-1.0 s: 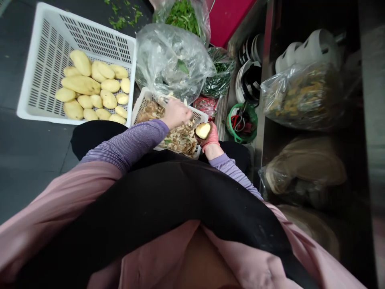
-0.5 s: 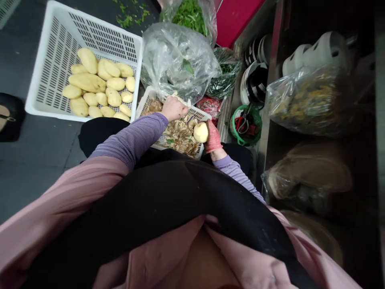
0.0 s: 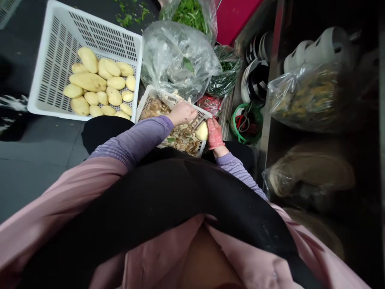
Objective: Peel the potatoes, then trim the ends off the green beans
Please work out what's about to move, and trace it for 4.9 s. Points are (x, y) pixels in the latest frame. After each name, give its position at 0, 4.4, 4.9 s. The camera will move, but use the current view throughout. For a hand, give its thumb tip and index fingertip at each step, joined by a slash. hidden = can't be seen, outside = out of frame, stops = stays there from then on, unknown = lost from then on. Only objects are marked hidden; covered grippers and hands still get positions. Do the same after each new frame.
metal vegetable peeler: (196, 122) (190, 118) (189, 114)
small round potato: (202, 131) (106, 82) (106, 82)
left hand: (195, 111)/(187, 119) (187, 108)/(185, 117) (193, 107)/(186, 115)
right hand: (205, 117)/(207, 122) (223, 115)/(215, 116) (223, 118)/(213, 116)

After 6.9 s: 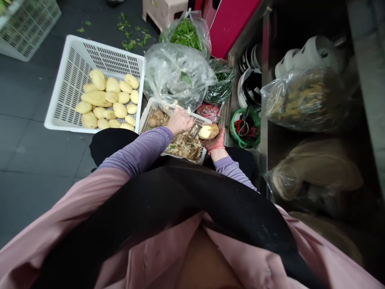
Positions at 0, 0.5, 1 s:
oblong potato: (208, 132) (206, 135) (202, 137)
right hand: (215, 121)/(208, 122) (210, 124)/(205, 124) (205, 121)/(202, 125)

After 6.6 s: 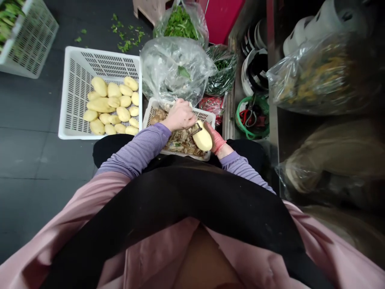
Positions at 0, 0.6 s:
metal vegetable peeler: (195, 128) (186, 115)

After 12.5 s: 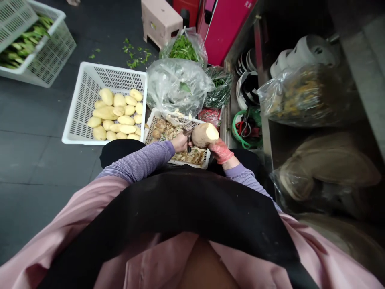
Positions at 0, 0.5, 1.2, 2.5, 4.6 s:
metal vegetable peeler: (189, 139) (195, 144) (193, 134) hidden (192, 127)
large potato: (205, 135) (207, 151) (201, 150) (202, 150) (200, 140)
left hand: (199, 125)/(193, 137) (197, 139)/(191, 145) (195, 127)/(187, 132) unknown
right hand: (207, 143)/(201, 126) (210, 137)/(199, 143) (204, 135)/(198, 139) (203, 138)/(197, 137) (201, 147)/(197, 131)

